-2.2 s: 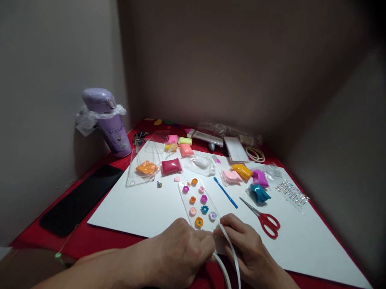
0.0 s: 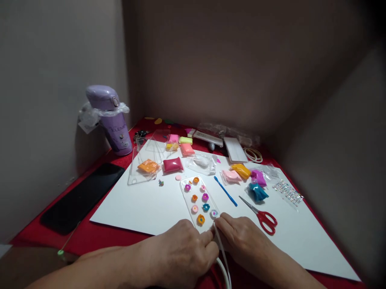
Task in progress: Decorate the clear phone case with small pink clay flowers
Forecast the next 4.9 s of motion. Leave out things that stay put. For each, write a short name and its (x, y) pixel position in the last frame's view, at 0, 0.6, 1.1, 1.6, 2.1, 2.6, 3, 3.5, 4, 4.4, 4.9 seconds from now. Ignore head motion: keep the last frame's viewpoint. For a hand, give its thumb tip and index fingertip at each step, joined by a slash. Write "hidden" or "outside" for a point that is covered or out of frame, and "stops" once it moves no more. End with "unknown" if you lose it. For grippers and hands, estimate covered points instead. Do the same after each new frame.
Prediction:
thin white tape roll: (224, 271) (224, 273) (224, 273) (225, 274) (224, 280) (223, 283) (223, 282) stops
right hand: (226, 230)/(219, 236) (226, 228)/(219, 236) (220, 225)/(217, 233) (228, 226)/(222, 229) (227, 228)/(220, 227) (228, 228)/(218, 226) (223, 229)/(218, 232) (220, 228)/(217, 230) (227, 228)/(221, 228) (224, 229)/(218, 229) (219, 227)/(217, 231)

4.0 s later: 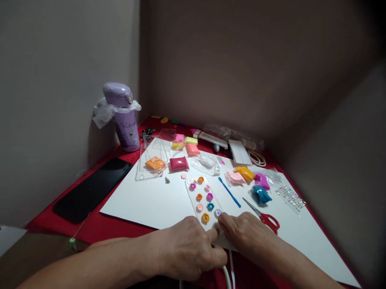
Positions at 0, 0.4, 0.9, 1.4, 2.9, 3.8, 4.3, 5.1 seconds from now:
right hand: (230, 227)/(225, 227) (228, 228)/(223, 227) (223, 226)/(221, 230) (232, 227)/(225, 227) (233, 226)/(225, 227) (220, 228)/(220, 228) (234, 227)/(227, 229) (223, 226)/(222, 227)

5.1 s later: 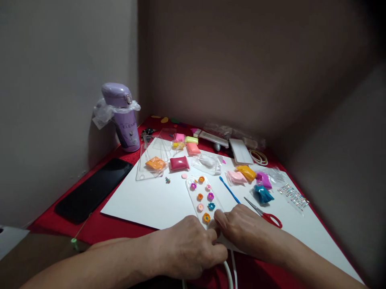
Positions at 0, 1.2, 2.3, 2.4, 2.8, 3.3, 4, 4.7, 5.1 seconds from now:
right hand: (224, 226)/(223, 227) (232, 226)/(229, 228) (225, 225)/(225, 230) (228, 225)/(226, 229) (231, 226)/(227, 228) (225, 225)/(225, 227) (235, 225)/(233, 230) (225, 225)/(223, 228) (225, 226)/(223, 231)

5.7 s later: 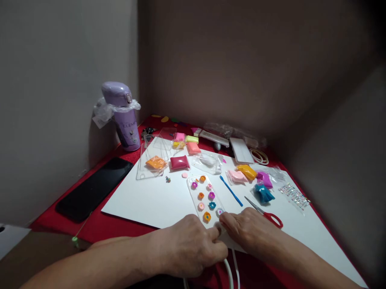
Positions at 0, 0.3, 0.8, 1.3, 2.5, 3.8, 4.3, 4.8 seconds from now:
right hand: (233, 225)/(228, 228) (227, 226)/(225, 228) (219, 226)/(223, 228) (232, 224)/(230, 228) (234, 226)/(231, 230) (234, 225)/(233, 231) (228, 224)/(224, 227) (230, 224)/(225, 228)

